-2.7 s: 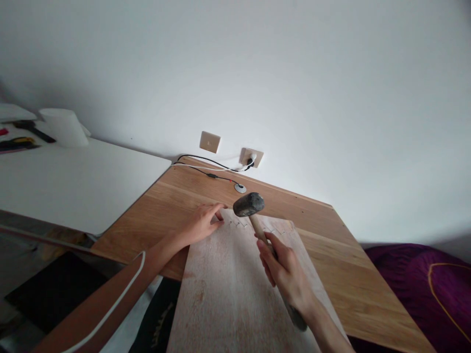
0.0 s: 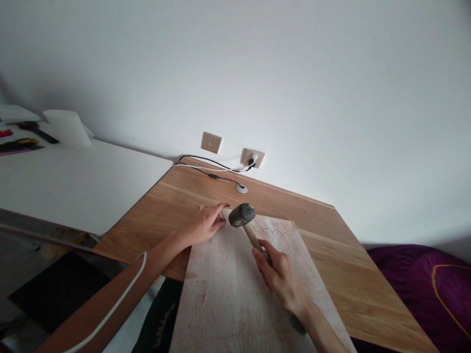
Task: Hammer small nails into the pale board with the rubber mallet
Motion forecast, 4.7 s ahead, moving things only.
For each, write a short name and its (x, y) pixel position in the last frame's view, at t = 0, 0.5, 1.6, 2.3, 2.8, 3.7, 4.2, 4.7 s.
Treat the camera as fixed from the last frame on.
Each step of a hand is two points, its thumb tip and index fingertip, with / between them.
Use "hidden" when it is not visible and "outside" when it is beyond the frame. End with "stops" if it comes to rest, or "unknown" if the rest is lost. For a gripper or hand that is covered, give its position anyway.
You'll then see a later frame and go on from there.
rubber mallet: (254, 239) (243, 237) (259, 234) (271, 241) (288, 244) (309, 251) stops
right hand: (253, 247)/(249, 245) (243, 245)/(240, 245) (257, 244)/(253, 242) (270, 248)/(266, 248) (285, 250)/(280, 248) (307, 255)/(302, 256) stops

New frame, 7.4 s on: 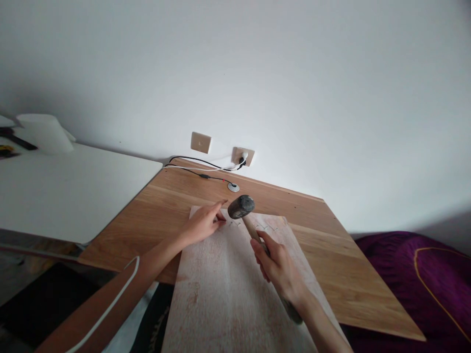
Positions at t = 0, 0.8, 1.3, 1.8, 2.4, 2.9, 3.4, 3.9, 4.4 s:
rubber mallet: (253, 232) (261, 236) (261, 236) (262, 239) (272, 240) (283, 242) (299, 242) (298, 245) (303, 248)
left hand: (222, 222)/(230, 202) (230, 223)/(238, 199) (231, 226)/(237, 201) (231, 229)/(239, 202) (239, 227)/(248, 205) (247, 223)/(257, 206) (257, 224)/(266, 207) (265, 229)/(272, 209) (272, 233)/(279, 211)
right hand: (252, 239)/(247, 236) (260, 243)/(255, 240) (260, 243)/(255, 239) (261, 248)/(257, 246) (271, 248)/(266, 247) (282, 249)/(276, 246) (297, 246)/(289, 243) (297, 251)/(289, 247) (302, 253)/(294, 252)

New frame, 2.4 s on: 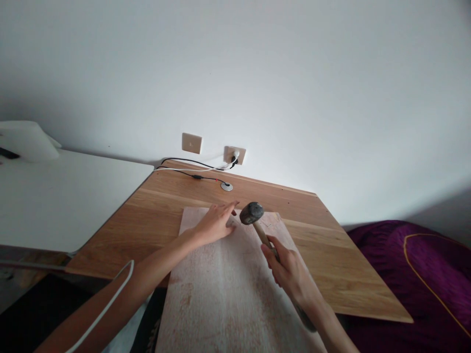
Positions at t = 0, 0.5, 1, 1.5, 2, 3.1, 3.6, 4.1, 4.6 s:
rubber mallet: (263, 236) (272, 238) (285, 237) (283, 239) (285, 242) hidden (274, 277) (358, 281) (358, 281)
pale wooden board: (231, 280) (231, 280) (231, 280) (231, 280) (231, 280) (231, 280) (231, 280) (237, 279) (280, 274)
left hand: (232, 226)/(240, 204) (240, 222)/(249, 204) (250, 221)/(258, 205) (258, 226)/(264, 206) (265, 230)/(271, 208) (219, 210)/(222, 207) (201, 263)/(208, 251) (193, 288)/(195, 268) (253, 267)/(249, 257)
right hand: (263, 245)/(259, 244) (274, 245)/(268, 242) (288, 241)/(281, 239) (288, 246)/(282, 242) (294, 248)/(287, 247) unknown

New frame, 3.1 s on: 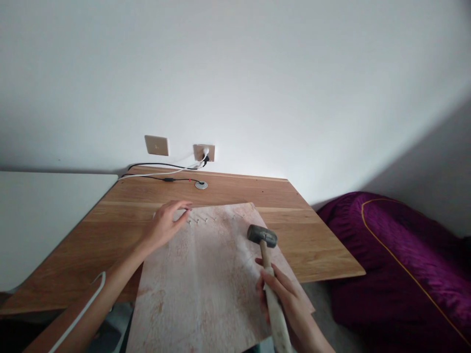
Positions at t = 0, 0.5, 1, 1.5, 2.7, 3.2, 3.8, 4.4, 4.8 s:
pale wooden board: (208, 275) (208, 275) (211, 276) (252, 261) (288, 247) (289, 247) (292, 248) (244, 258) (218, 269)
left hand: (189, 212)/(192, 208) (169, 268)/(177, 255) (159, 296)/(163, 275) (221, 260)/(218, 252) (186, 230)/(243, 227) (180, 230)/(232, 220) (178, 234)/(235, 233) (168, 239)/(235, 244) (181, 233)/(207, 233)

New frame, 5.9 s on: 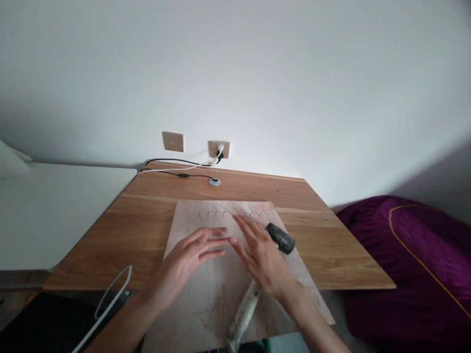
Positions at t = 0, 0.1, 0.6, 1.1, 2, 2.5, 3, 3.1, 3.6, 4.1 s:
left hand: (202, 235)/(221, 233) (212, 243)/(218, 232) (200, 213)/(200, 208) (196, 215)/(203, 209) (198, 214)/(203, 210) (201, 214)/(201, 216) (211, 223)/(203, 224) (211, 223)/(205, 222) (206, 213)/(214, 214) (212, 214)/(209, 216)
right hand: (231, 242)/(228, 219) (251, 225)/(246, 216) (259, 209)/(264, 215) (259, 211)/(263, 215) (240, 233)/(239, 235) (248, 211)/(251, 214) (251, 211)/(246, 210) (251, 211)/(246, 210) (251, 211)/(245, 209) (253, 211)/(241, 209)

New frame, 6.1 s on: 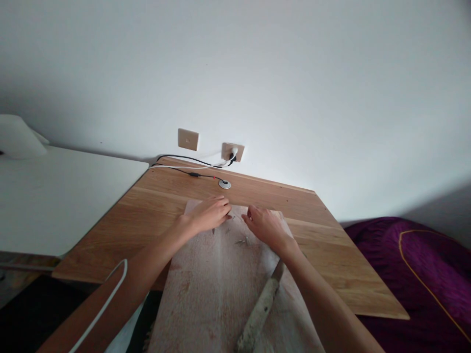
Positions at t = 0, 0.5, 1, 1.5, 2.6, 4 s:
left hand: (230, 216)/(226, 216) (231, 218)/(227, 217) (234, 217)/(234, 222) (238, 220)/(233, 217) (214, 210)/(217, 209) (215, 220)/(215, 218)
right hand: (245, 215)/(248, 217) (247, 217)/(242, 219) (242, 229)/(241, 228) (266, 256)/(260, 251) (291, 280)/(285, 273) (288, 279)/(287, 270)

